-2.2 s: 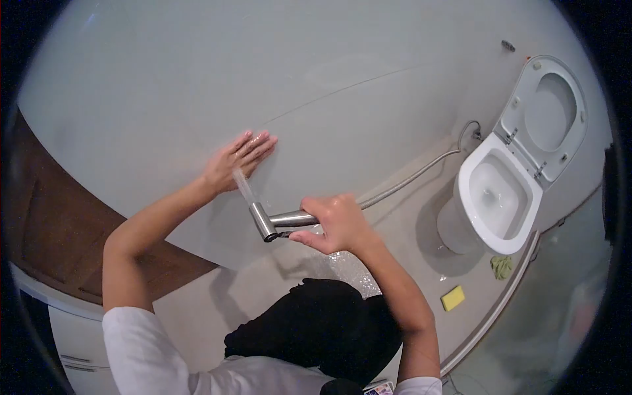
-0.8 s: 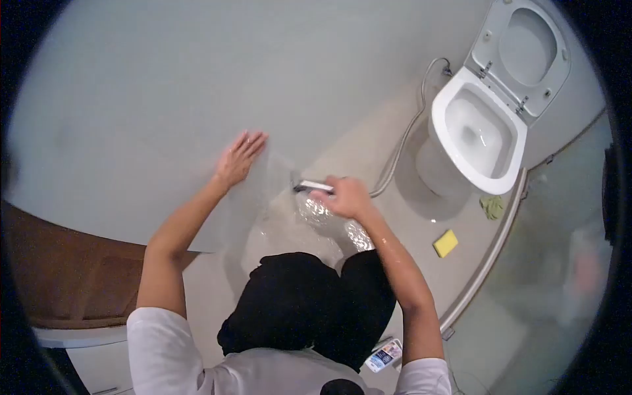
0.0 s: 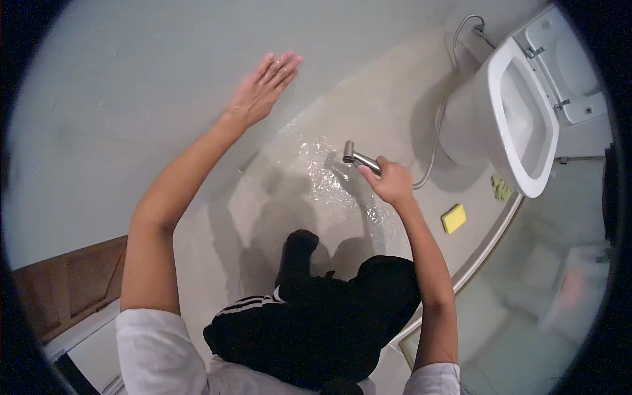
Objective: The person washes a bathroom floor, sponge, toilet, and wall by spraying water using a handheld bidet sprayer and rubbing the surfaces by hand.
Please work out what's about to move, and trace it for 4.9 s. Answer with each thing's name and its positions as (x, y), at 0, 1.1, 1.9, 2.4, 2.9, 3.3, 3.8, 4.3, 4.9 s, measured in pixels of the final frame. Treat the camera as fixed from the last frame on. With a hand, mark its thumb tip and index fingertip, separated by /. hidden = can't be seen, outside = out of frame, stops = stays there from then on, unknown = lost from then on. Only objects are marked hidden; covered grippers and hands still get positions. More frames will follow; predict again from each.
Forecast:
chrome bidet sprayer: (361, 160) (374, 134) (429, 151) (489, 218) (495, 241) (477, 220) (452, 257) (462, 244) (450, 213)
left hand: (271, 87)/(295, 66) (269, 90)/(295, 68) (271, 89)/(295, 69) (269, 91)/(293, 73) (304, 102)/(336, 87) (501, 159)/(527, 161) (516, 164)/(526, 137) stops
right hand: (359, 169)/(379, 171) (368, 141)/(382, 151) (425, 155)/(417, 171) (490, 222)/(475, 214) (493, 241)/(481, 230) (474, 226)/(459, 218) (453, 261)/(445, 245) (463, 248)/(455, 234) (448, 216)/(439, 214)

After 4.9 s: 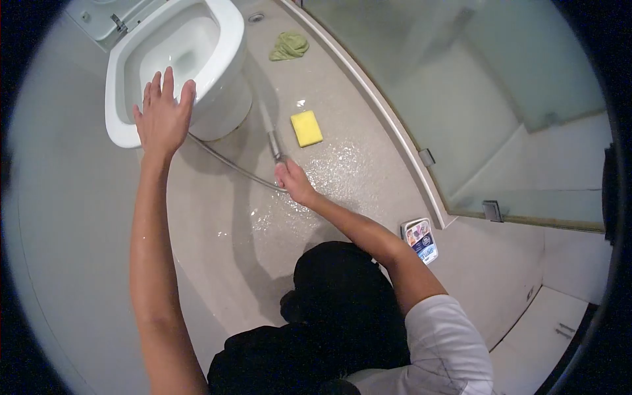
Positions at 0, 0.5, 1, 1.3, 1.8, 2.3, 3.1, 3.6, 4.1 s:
chrome bidet sprayer: (278, 156) (277, 161) (280, 111) (300, 97) (306, 108) (322, 108) (303, 116) (297, 115) (270, 134)
right hand: (278, 163)/(278, 169) (274, 162)/(267, 182) (281, 116)/(274, 135) (299, 104)/(287, 120) (301, 112)/(288, 128) (316, 113)/(300, 123) (302, 119)/(287, 136) (302, 120)/(284, 137) (276, 140)/(266, 155)

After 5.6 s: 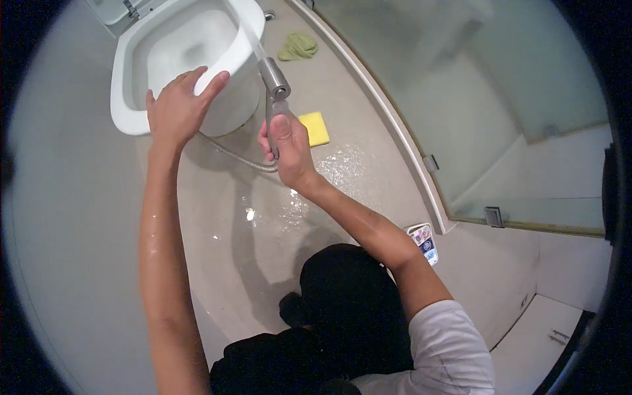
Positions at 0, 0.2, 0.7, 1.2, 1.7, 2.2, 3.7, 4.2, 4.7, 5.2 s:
chrome bidet sprayer: (276, 102) (281, 100) (245, 81) (200, 172) (180, 200) (182, 209) (154, 55) (167, 58) stops
left hand: (226, 77)/(200, 72) (216, 72)/(200, 71) (200, 74)/(199, 76) (139, 102)/(143, 111) (118, 121)/(123, 111) (119, 128)/(139, 114) (136, 43)/(168, 40) (145, 46)/(173, 40) (150, 40)/(180, 38) (147, 46)/(178, 38)
right hand: (277, 116)/(266, 135) (280, 114)/(268, 131) (241, 97)/(239, 122) (200, 187)/(222, 186) (181, 217)/(211, 202) (186, 220)/(210, 206) outside outside/(155, 19) (219, 9)/(201, 15) (216, 9)/(195, 12)

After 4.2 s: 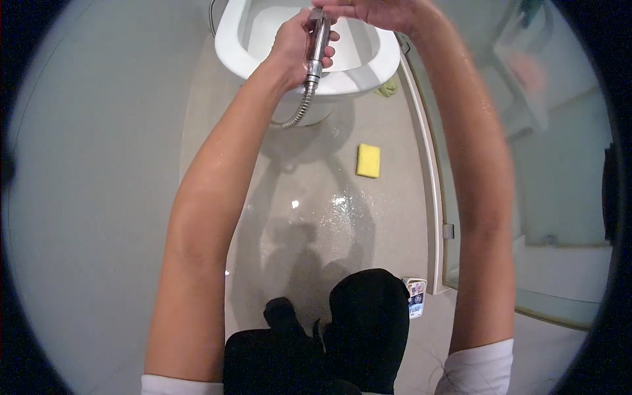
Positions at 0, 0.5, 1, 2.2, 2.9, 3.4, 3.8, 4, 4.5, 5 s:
chrome bidet sprayer: (318, 36) (327, 36) (322, 34) (321, 32) (317, 37) (291, 157) (302, 174) (306, 170) (330, 172) (357, 175)
left hand: (305, 9)/(333, 24) (323, 9)/(345, 28) (314, 11)/(342, 26) (314, 8)/(339, 22) (312, 12)/(333, 33) (295, 161)/(287, 151) (303, 183)/(296, 168) (310, 184)/(302, 168) unknown
right hand: outside (364, 21)/(347, 15) (368, 20)/(348, 9) (358, 13)/(338, 9) (349, 26)/(332, 38) (369, 70)/(369, 57) stops

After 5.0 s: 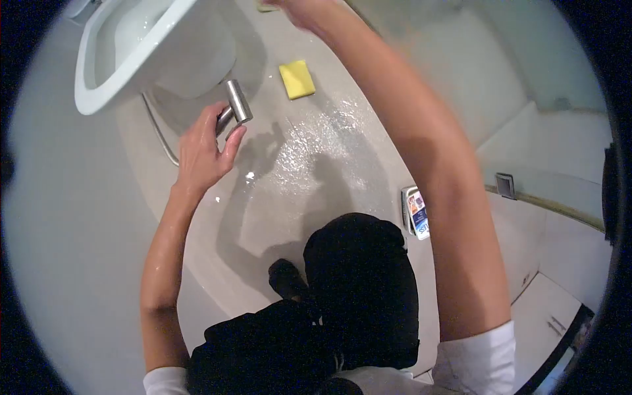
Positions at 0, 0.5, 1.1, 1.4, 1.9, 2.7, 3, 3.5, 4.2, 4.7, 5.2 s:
chrome bidet sprayer: (229, 113) (79, 99) (151, 11) (279, 76) (299, 98) (299, 125) (324, 164) (313, 221) (321, 163) (277, 74) (299, 145)
white plastic tub with blue label: (418, 212) (418, 212) (418, 212) (418, 212) (418, 212) (418, 212) (426, 209) (435, 261) (452, 253) stops
left hand: (239, 127)/(223, 105) (67, 90)/(89, 87) (154, 22)/(165, 28) (284, 87)/(268, 75) (304, 106)/(294, 95) (303, 140)/(298, 123) (320, 178)/(321, 159) (308, 228)/(318, 215) (316, 176)/(322, 161) (286, 82)/(279, 77) (300, 154)/(293, 137)
right hand: outside (325, 149)/(339, 129) (328, 165)/(340, 131) (327, 163)/(340, 129) (326, 162)/(339, 129) (347, 163)/(361, 137) (404, 209)/(430, 185) (428, 252)/(455, 249) (384, 193)/(413, 189) (378, 178)/(412, 182) (380, 174)/(413, 179)

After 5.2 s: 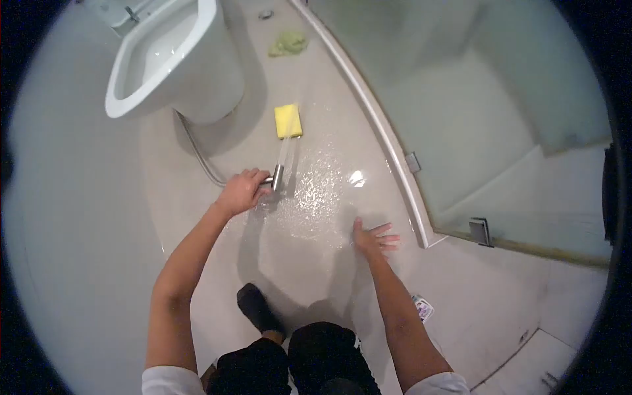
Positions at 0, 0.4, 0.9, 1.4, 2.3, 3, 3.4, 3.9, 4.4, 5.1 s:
chrome bidet sprayer: (270, 181) (268, 198) (302, 205) (310, 196) (297, 210) (290, 229) (301, 245) (268, 221) (215, 192) (196, 223)
left hand: (269, 189)/(266, 173) (264, 208)/(265, 194) (296, 214)/(301, 201) (302, 203)/(308, 190) (291, 221)/(295, 206) (296, 244)/(281, 224) (309, 262)/(295, 238) (271, 234)/(261, 215) (224, 198)/(212, 188) (202, 236)/(194, 221)
right hand: (356, 217)/(393, 226) (366, 202)/(397, 207) (368, 202)/(389, 187) (366, 204)/(388, 186) (365, 213)/(385, 190) unknown

